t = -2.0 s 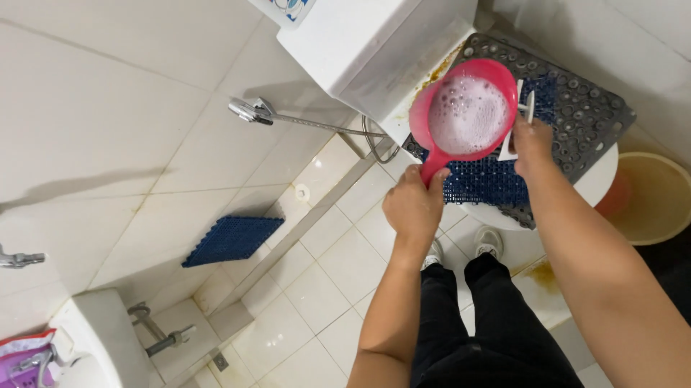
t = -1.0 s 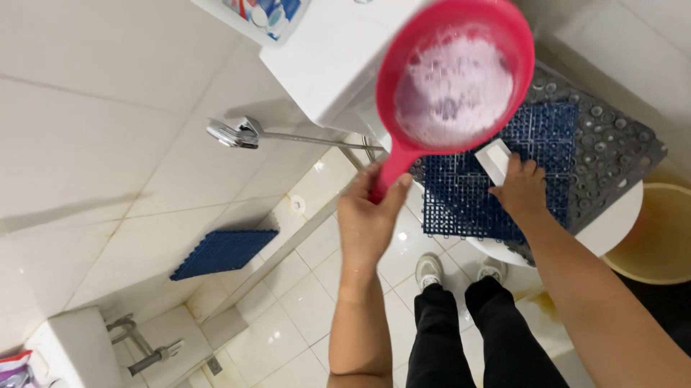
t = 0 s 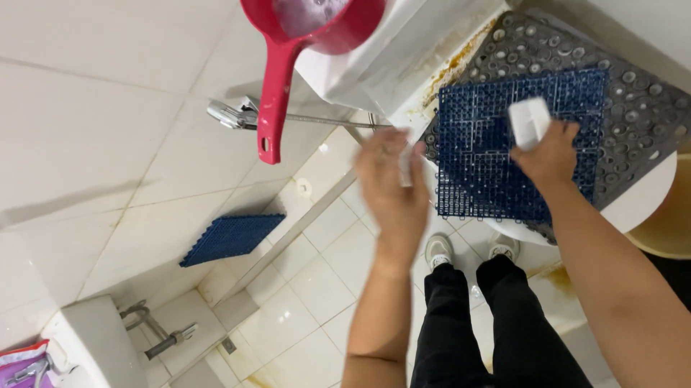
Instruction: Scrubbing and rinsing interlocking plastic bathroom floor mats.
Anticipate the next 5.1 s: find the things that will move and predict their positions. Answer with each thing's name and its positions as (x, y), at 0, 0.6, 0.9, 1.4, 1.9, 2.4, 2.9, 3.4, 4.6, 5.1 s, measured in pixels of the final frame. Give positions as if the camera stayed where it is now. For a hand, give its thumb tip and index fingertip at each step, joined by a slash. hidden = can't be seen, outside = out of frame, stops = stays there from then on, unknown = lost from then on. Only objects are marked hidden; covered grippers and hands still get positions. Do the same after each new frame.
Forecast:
white scrub brush: (530, 123) (478, 120) (598, 90) (574, 75) (537, 115) (612, 142) (556, 181) (557, 156) (570, 166) (542, 125)
blue plastic grid mat: (516, 149) (525, 139) (505, 144) (511, 143) (529, 127) (529, 128) (533, 142) (512, 145) (511, 139) (510, 152)
left hand: (418, 143)/(407, 130) (484, 181)/(462, 137) (490, 187)/(469, 135) (492, 188)/(466, 139) (505, 180)/(464, 137) (502, 203)/(464, 152) (488, 212)/(458, 160) (507, 244)/(473, 207) (477, 201)/(471, 149) (470, 209)/(467, 155)
right hand: (514, 150)/(550, 125) (483, 135)/(522, 110) (562, 105)/(604, 94) (524, 101)/(568, 80) (536, 130)/(579, 111) (584, 157)/(636, 145) (541, 200)/(572, 190) (541, 178)/(576, 157) (533, 190)/(565, 178) (543, 144)/(572, 117)

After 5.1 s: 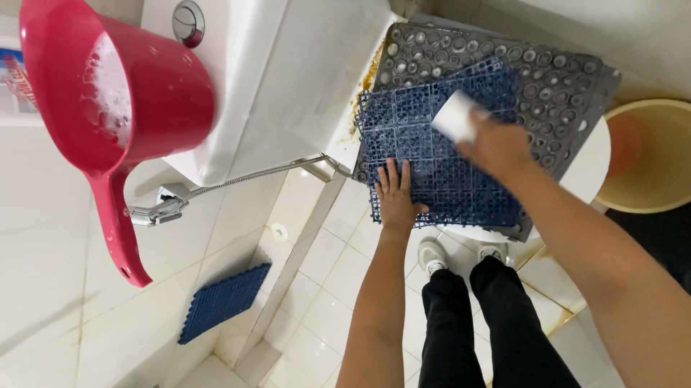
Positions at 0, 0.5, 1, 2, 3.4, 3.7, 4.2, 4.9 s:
white scrub brush: (458, 119) (487, 90) (492, 196) (598, 242) (502, 79) (463, 83) (477, 181) (443, 137)
blue plastic grid mat: (441, 151) (432, 149) (456, 144) (439, 166) (444, 156) (443, 158) (457, 145) (457, 145)
left hand: (426, 213)/(404, 163) (474, 234)/(448, 171) (482, 232)/(465, 171) (330, 193)/(338, 180) (452, 225)/(408, 168) stops
right hand: (464, 136)/(483, 104) (476, 119)/(498, 90) (491, 218)/(507, 190) (587, 242)/(621, 237) (467, 107)/(503, 87) (457, 114)/(484, 96) (467, 195)/(487, 168) (441, 164)/(459, 138)

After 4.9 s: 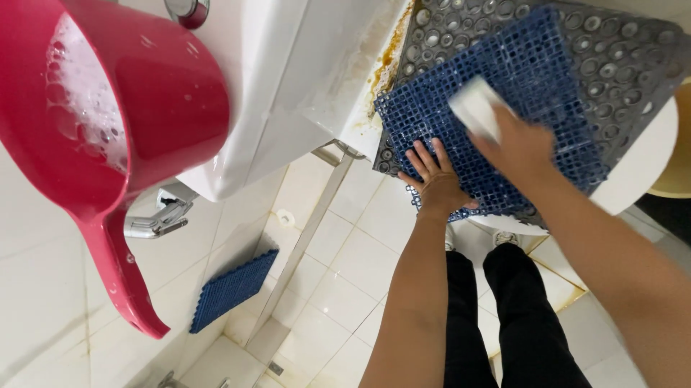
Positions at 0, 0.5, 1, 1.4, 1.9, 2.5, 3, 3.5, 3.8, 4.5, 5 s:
white scrub brush: (478, 109) (566, 131) (559, 147) (554, 159) (548, 174) (511, 81) (412, 126) (461, 82) (512, 165) (639, 128) (570, 143)
blue plastic grid mat: (491, 116) (480, 122) (469, 143) (462, 149) (503, 143) (524, 127) (525, 105) (519, 118) (524, 119) (509, 126) (513, 123)
left hand: (479, 205)/(430, 142) (484, 197)/(421, 140) (483, 173)/(443, 141) (462, 171)/(456, 136) (434, 170)/(465, 138) (495, 179)/(446, 134) (486, 181)/(456, 134) (492, 182)/(450, 130) (482, 177)/(450, 131) (485, 182)/(444, 129) (485, 188)/(469, 155)
right hand: (476, 140)/(499, 109) (541, 168)/(580, 136) unknown

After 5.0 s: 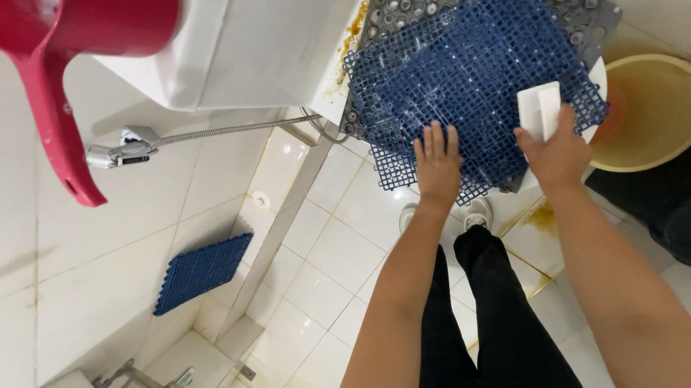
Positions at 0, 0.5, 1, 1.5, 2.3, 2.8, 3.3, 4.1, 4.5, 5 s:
white scrub brush: (540, 113) (489, 169) (527, 155) (584, 166) (403, 185) (481, 152) (481, 142) (480, 131) (380, 90) (342, 109)
blue plastic grid mat: (488, 95) (476, 95) (476, 101) (470, 81) (248, 165) (285, 125) (396, 81) (315, 17) stops
blue plastic grid mat: (383, 75) (383, 75) (383, 75) (383, 75) (421, 111) (484, 59) (450, 76) (412, 94) (411, 77) (409, 80)
left hand: (462, 161)/(448, 125) (456, 193)/(457, 169) (459, 191)/(459, 168) (431, 171)/(429, 143) (216, 270)/(219, 259) (238, 241)/(231, 226) (410, 171)/(411, 151) (403, 169)/(356, 131) (397, 170)/(353, 128) (391, 173)/(357, 134)
right hand: (520, 132)/(567, 104) (484, 194)/(505, 158) (506, 183)/(536, 152) (594, 166)/(599, 160) (396, 187)/(391, 185) (491, 125)/(479, 110) unknown

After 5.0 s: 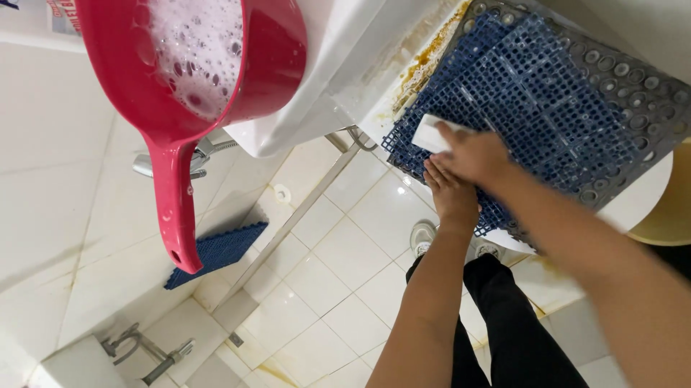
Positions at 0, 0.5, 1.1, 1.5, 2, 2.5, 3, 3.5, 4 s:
white scrub brush: (435, 135) (423, 131) (510, 168) (488, 194) (483, 190) (579, 220) (680, 228) (641, 163) (482, 161)
blue plastic grid mat: (518, 119) (510, 128) (504, 129) (514, 120) (528, 131) (531, 132) (554, 103) (517, 111) (530, 106)
left hand: (476, 206)/(447, 162) (475, 205)/(449, 161) (475, 210)/(440, 161) (469, 200)/(443, 158) (449, 189)/(456, 161) (487, 215)/(506, 180) (486, 149)/(480, 135) (486, 188)/(438, 140) (477, 195)/(449, 143)
right hand: (449, 146)/(464, 108) (436, 151)/(443, 122) (509, 186)/(541, 155) (476, 208)/(516, 188) (467, 211)/(497, 186) (567, 221)/(602, 208) (686, 227)/outside (612, 171)/(665, 158) (484, 180)/(510, 148)

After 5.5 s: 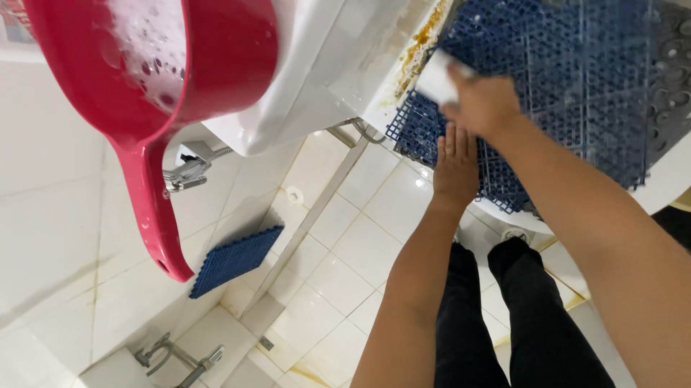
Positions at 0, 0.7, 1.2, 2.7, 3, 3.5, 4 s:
white scrub brush: (443, 79) (596, 90) (475, 96) (578, 174) (514, 73) (548, 95) (564, 107)
blue plastic grid mat: (556, 97) (515, 155) (539, 140) (507, 164) stops
left hand: (471, 160)/(469, 130) (527, 196)/(469, 149) (520, 192)/(474, 147) (521, 199)/(473, 126) (525, 197)/(472, 126) (527, 195)/(476, 125) (532, 195)/(480, 125)
right hand: (453, 96)/(468, 57) (563, 108)/(626, 78) (476, 128)/(493, 86) (564, 194)/(590, 157) (509, 106)/(535, 72) (538, 122)/(564, 88) (549, 130)/(573, 100)

